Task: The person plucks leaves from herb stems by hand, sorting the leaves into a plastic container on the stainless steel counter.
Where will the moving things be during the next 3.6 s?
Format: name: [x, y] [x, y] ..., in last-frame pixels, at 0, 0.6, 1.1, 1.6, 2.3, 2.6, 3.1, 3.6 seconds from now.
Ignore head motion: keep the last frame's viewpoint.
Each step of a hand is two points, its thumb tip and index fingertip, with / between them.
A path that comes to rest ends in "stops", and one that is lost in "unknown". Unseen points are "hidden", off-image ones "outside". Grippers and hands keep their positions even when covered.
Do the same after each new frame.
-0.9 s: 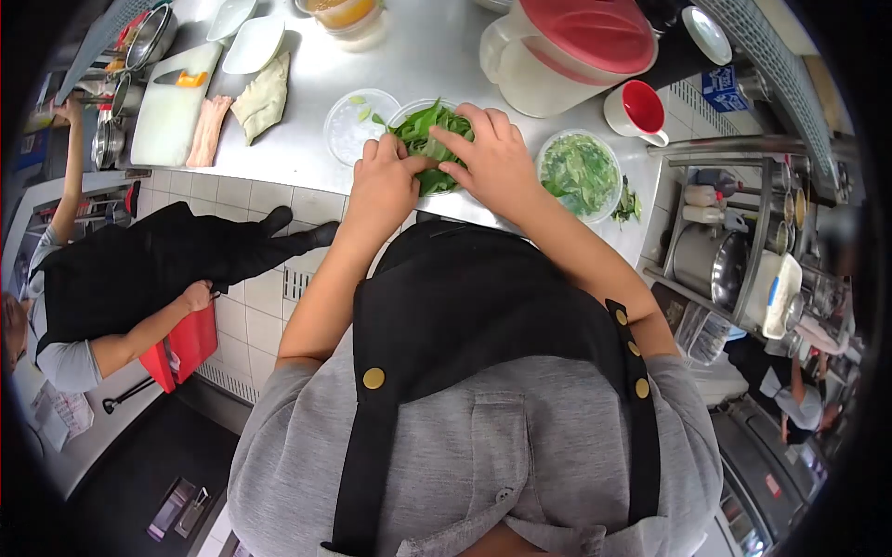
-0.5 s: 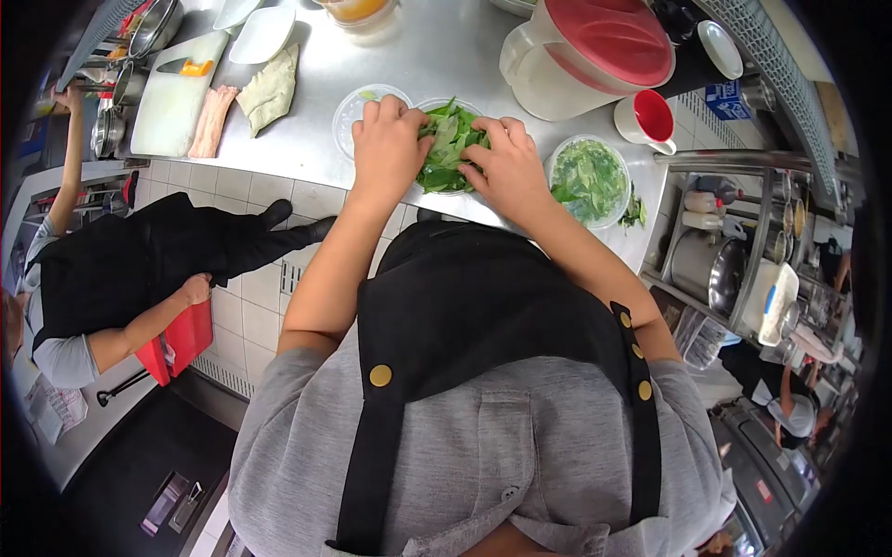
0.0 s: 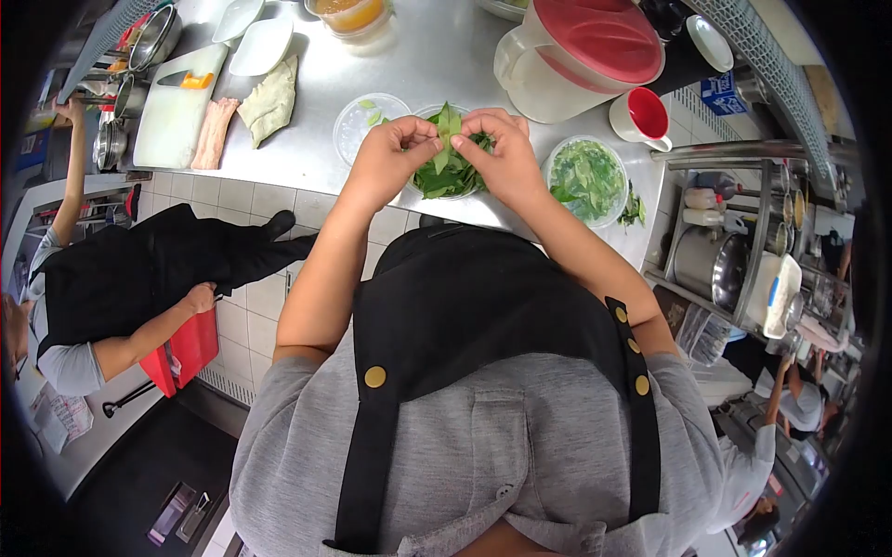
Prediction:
green herb sprig: [447, 135] [481, 146] [653, 196] [693, 211] [670, 226] [665, 220] hidden hidden
left hand: [437, 144]/[439, 139] [476, 143]/[482, 130] [622, 205]/[630, 195] [652, 200]/[658, 198] [641, 198]/[648, 192] [661, 227]/[667, 199] [438, 136]/[432, 120] [429, 161]/[428, 140]
right hand: [455, 144]/[462, 133] [527, 165]/[534, 159] [650, 210]/[652, 206] [687, 221]/[687, 220] [678, 234]/[683, 233] [670, 229]/[679, 228] [541, 185]/[544, 176] [473, 169]/[474, 153]

